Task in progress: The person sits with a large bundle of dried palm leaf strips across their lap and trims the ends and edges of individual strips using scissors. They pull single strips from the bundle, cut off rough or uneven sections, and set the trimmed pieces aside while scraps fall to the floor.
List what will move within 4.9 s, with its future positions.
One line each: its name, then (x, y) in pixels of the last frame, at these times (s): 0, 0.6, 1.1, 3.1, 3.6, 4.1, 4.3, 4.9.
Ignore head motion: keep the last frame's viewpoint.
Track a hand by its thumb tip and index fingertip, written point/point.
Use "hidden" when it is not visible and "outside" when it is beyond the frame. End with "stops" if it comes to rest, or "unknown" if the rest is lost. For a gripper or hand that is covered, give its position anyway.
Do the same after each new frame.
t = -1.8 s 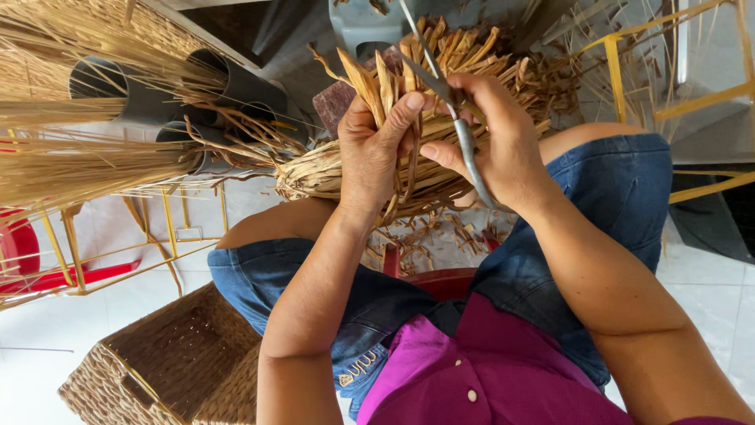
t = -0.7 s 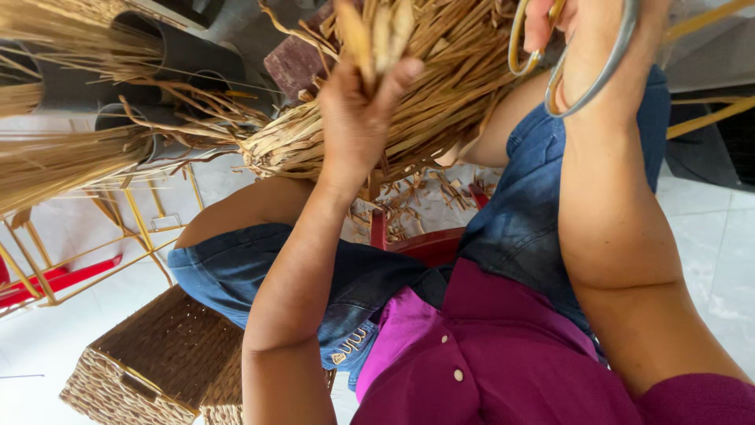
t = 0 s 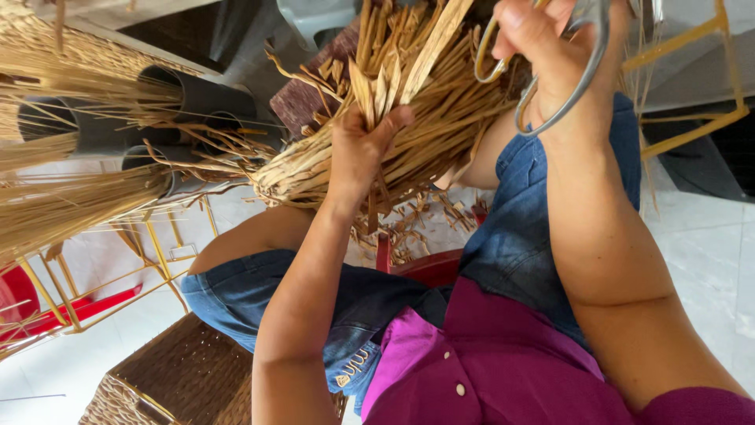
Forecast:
metal scissors with grey and yellow handles: (560, 47) (491, 43) (392, 96) (503, 23) (501, 18) (541, 36) (589, 37) (585, 42)
small bunch of dried palm strips: (375, 100) (377, 114) (312, 108) (288, 340) (274, 316) (258, 288) (366, 135) (441, 152)
left hand: (404, 116)/(401, 119) (414, 123)/(412, 113) (344, 95)/(345, 87) outside unknown
right hand: (512, 17)/(525, 9) (421, 92)/(445, 20) (368, 150)/(391, 72) (503, 19)/(469, 32) (509, 16)/(472, 32) outside/(528, 22) outside/(578, 24) outside/(572, 28)

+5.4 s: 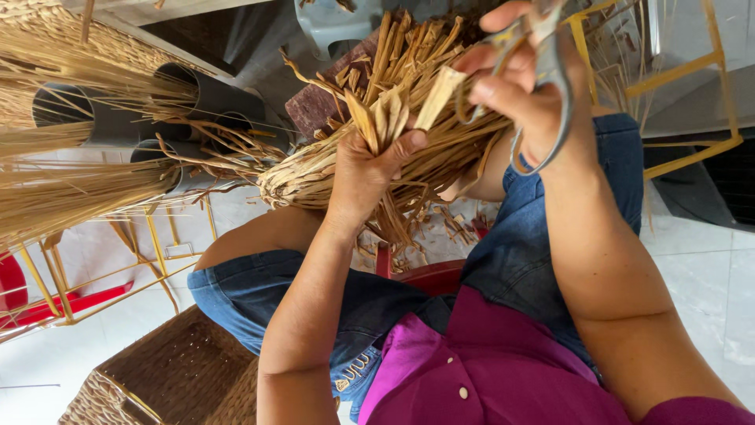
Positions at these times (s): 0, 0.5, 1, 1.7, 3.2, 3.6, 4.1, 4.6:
metal scissors with grey and yellow handles: (537, 50) (498, 67) (413, 107) (410, 116) (554, 71) (553, 62) (545, 41) (511, 51)
small bunch of dried palm strips: (380, 128) (400, 129) (336, 116) (343, 120) (412, 146) (403, 123) (369, 125) (375, 116)
left hand: (418, 138)/(414, 126) (424, 131)/(400, 111) (362, 103)/(378, 103) (367, 110)/(380, 108) (436, 150)/(424, 135) (418, 133)/(401, 124) (397, 140)/(394, 129) (413, 123)/(413, 101)
right hand: (486, 89)/(499, 35) (437, 106)/(459, 62) (389, 159)/(412, 84) (390, 159)/(403, 113) (555, 35)/(538, 50) (553, 24)/(544, 42) (492, 52)/(518, 13) (449, 95)/(470, 46)

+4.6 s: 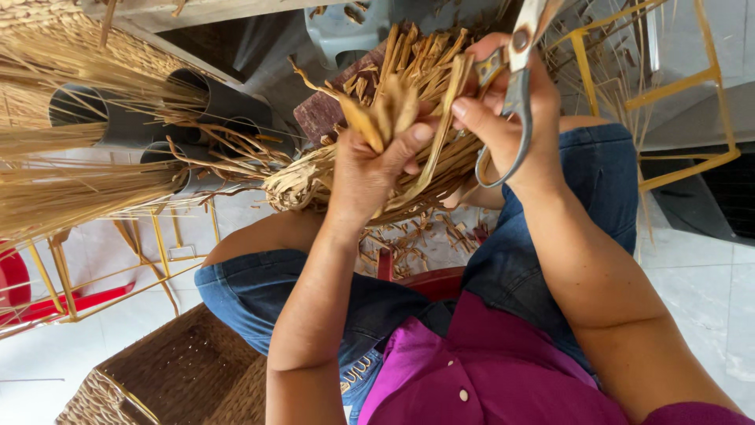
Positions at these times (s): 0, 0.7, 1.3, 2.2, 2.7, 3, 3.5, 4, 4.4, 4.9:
metal scissors with grey and yellow handles: (517, 65) (429, 113) (456, 93) (594, 47) (575, 48) (501, 91) (430, 109) (417, 120) (414, 120) (430, 107)
small bunch of dried palm strips: (383, 124) (359, 120) (359, 117) (369, 118) (366, 124) (394, 133) (347, 120) (352, 119) (348, 117) (355, 118)
left hand: (420, 131)/(421, 111) (397, 118)/(392, 95) (390, 113)/(388, 94) (402, 121)/(398, 113) (401, 133)/(398, 123) (441, 141)/(429, 114) (375, 109)/(374, 104) (386, 111)/(387, 108) (382, 113)/(383, 110) (379, 108)/(387, 102)
right hand: (455, 105)/(477, 59) (401, 158)/(418, 88) (431, 125)/(439, 101) (539, 46)/(564, 16) (495, 86)/(530, 29) (439, 124)/(468, 72) (405, 157)/(426, 90) (397, 169)/(413, 108) (391, 176)/(414, 109) (409, 152)/(420, 117)

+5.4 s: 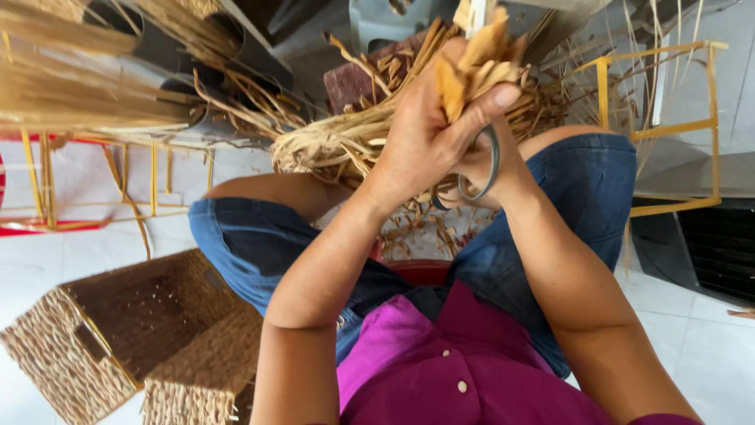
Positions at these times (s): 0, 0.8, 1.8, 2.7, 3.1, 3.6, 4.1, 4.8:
metal scissors with grey and yellow handles: (481, 148) (700, 171) (705, 175) (693, 246) (688, 276) (598, 234) (644, 249) (488, 203)
small bunch of dried palm strips: (472, 83) (569, 119) (571, 124) (541, 167) (527, 187) (426, 221) (353, 207) (367, 197)
left hand: (518, 97)/(500, 53) (385, 125)/(418, 132) (359, 200)/(364, 194) (276, 191)/(284, 188) (401, 175)/(478, 149) (357, 118)/(390, 99) (348, 153)/(372, 147) (387, 179)/(399, 178)
right hand: (422, 151)/(435, 92) (699, 115)/(750, 78) (720, 116)/outside unknown

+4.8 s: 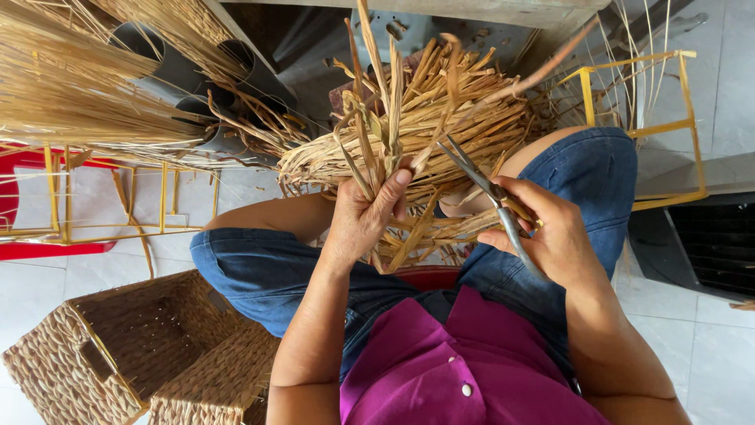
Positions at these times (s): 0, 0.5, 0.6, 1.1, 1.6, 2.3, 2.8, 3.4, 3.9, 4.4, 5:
metal scissors with grey and yellow handles: (498, 198) (515, 194) (549, 189) (499, 198) (549, 178) (563, 171) (478, 226) (488, 158) (544, 155) (582, 137) (398, 232)
small bunch of dried palm strips: (383, 195) (387, 199) (377, 200) (341, 211) (329, 220) (361, 243) (333, 263) (318, 277) (312, 266) (312, 235) (316, 163)
left hand: (402, 176)/(412, 177) (407, 187)/(412, 198) (392, 184)/(403, 184) (358, 199)/(377, 196) (336, 213)/(348, 211) (367, 266)/(383, 260) (331, 281)/(345, 268) (313, 292)/(326, 281) (294, 271)/(312, 264) (311, 233)/(333, 220) (298, 134)/(330, 129)
right hand: (480, 238)/(496, 183) (493, 230)/(502, 191) (521, 222)/(523, 191) (501, 226)/(473, 187) (520, 204)/(527, 161) (556, 202)/(535, 159) (489, 254)/(449, 227) (471, 185)/(465, 155) (519, 171)/(517, 132) (564, 154)/(549, 138) (374, 254)/(383, 205)

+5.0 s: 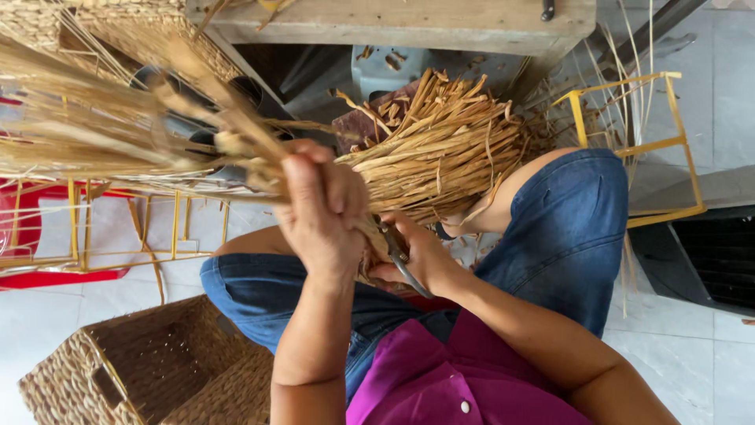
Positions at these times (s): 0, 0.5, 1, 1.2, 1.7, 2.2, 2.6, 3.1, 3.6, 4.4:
metal scissors with grey and yellow handles: (395, 254) (385, 206) (467, 35) outside (583, 56) (569, 84) (559, 78) (550, 44) (497, 68) (451, 107)
small bunch of dried palm strips: (313, 189) (253, 162) outside outside outside outside outside outside outside hidden
single pale dried palm strip: hidden hidden hidden hidden hidden hidden (404, 141) (453, 97) (449, 108) (422, 104)
left hand: (288, 164)/(319, 159) (119, 120)/(169, 95) outside outside (352, 295)/(385, 257) (373, 280)/(394, 264) (422, 145)/(419, 136) (428, 130)/(431, 132) (451, 123)/(442, 108) (423, 100)/(418, 96)
right hand: (371, 276)/(381, 227) (392, 239)/(387, 204) outside outside (573, 27)/(575, 27) (588, 32)/(574, 51) (541, 34)/(532, 46) (513, 60)/(537, 26) (466, 97)/(485, 54) (430, 152)/(446, 90)

